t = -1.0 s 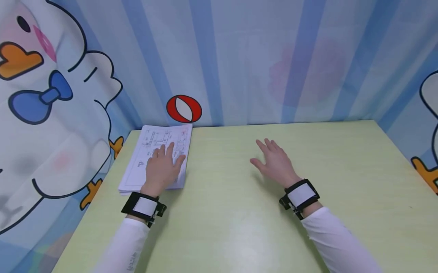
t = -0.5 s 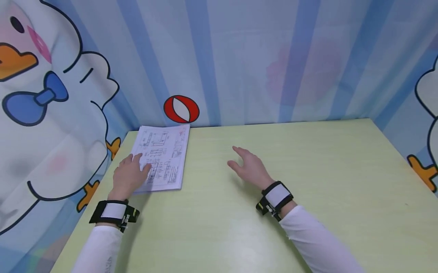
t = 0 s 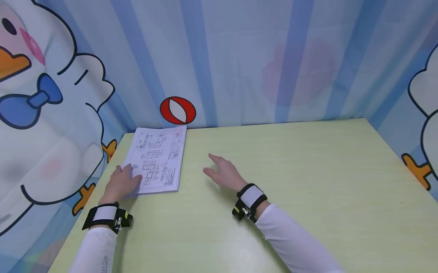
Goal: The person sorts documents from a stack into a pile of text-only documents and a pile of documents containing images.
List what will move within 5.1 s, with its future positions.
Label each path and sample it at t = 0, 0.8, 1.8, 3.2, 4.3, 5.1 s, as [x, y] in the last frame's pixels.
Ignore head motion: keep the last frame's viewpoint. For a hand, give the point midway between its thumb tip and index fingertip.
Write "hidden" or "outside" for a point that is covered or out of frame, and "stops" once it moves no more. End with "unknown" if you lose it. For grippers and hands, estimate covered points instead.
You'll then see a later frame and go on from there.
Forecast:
technical drawing sheet: [153, 159] [153, 159] [160, 157] [164, 157] [187, 143] [223, 145]
left hand: [141, 168] [143, 170] [147, 168] [156, 171] [164, 154] [201, 151]
right hand: [208, 159] [183, 163] [183, 162] [183, 164] [212, 152] [242, 152]

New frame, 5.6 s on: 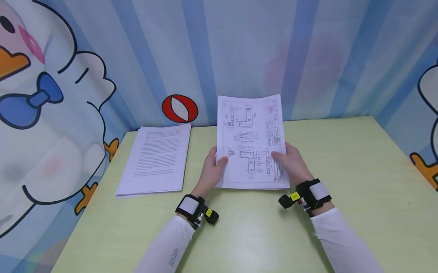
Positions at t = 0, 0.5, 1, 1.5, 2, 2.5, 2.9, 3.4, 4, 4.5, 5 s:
technical drawing sheet: [252, 143] [274, 141] [295, 140] [310, 145] [316, 150] stops
left hand: [225, 150] [244, 150] [266, 155] [278, 162] [287, 170] [287, 170] [286, 169] [280, 163] [247, 156] [211, 153] [185, 154]
right hand: [269, 146] [290, 144] [311, 142] [327, 147] [334, 150] [336, 151] [336, 151] [323, 143] [295, 139] [272, 142] [251, 147]

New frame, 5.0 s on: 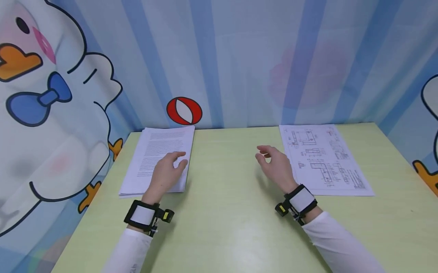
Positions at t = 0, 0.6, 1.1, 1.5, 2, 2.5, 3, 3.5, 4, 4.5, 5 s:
text-only sheet: [158, 159] [158, 159] [158, 159] [158, 159] [163, 159] [175, 159] [185, 155] [192, 140] [212, 140] [232, 147] [239, 158]
left hand: [188, 156] [160, 157] [148, 166] [149, 169] [152, 168] [162, 168] [168, 165] [171, 153] [194, 152] [214, 160] [217, 166]
right hand: [254, 150] [226, 157] [206, 161] [195, 165] [187, 167] [190, 167] [202, 163] [213, 155] [232, 153] [251, 160] [258, 162]

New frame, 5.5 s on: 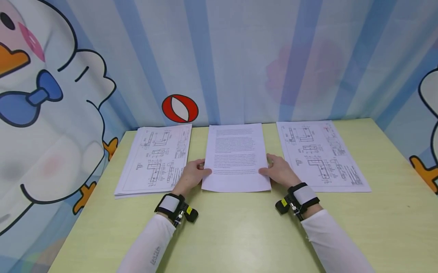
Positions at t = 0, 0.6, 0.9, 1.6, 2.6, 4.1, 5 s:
technical drawing sheet: [155, 159] [155, 159] [155, 159] [155, 159] [155, 159] [166, 153] [171, 153]
left hand: [210, 163] [207, 165] [207, 166] [181, 153] [144, 164] [157, 167] [160, 166]
right hand: [261, 160] [262, 164] [261, 164] [246, 152] [200, 157] [190, 160] [199, 160]

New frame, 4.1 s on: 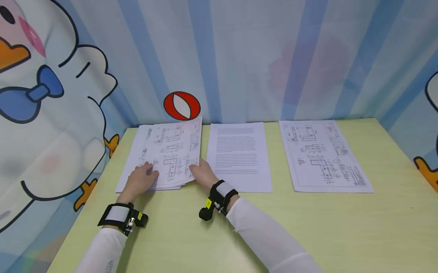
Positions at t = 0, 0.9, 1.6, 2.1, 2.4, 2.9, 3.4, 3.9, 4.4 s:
technical drawing sheet: [172, 154] [176, 154] [180, 153] [184, 152] [184, 151] [195, 143] [211, 130] [238, 125] [281, 129]
left hand: [159, 165] [161, 164] [168, 162] [170, 160] [171, 159] [178, 157] [188, 145] [215, 138] [254, 144]
right hand: [191, 159] [201, 158] [205, 155] [206, 153] [203, 155] [220, 148] [237, 141] [263, 138] [301, 139]

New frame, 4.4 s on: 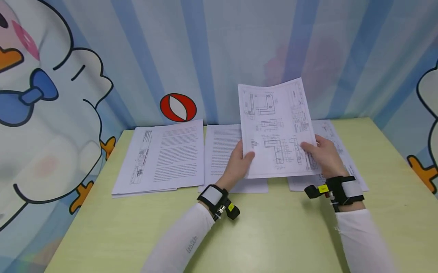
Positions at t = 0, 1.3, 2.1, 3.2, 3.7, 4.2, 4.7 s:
technical drawing sheet: [276, 130] [316, 149] stops
left hand: [250, 144] [290, 176] [288, 179] [243, 151] [210, 145] [182, 148] [166, 154]
right hand: [296, 139] [339, 152] [336, 153] [290, 134] [262, 140] [239, 144] [220, 150]

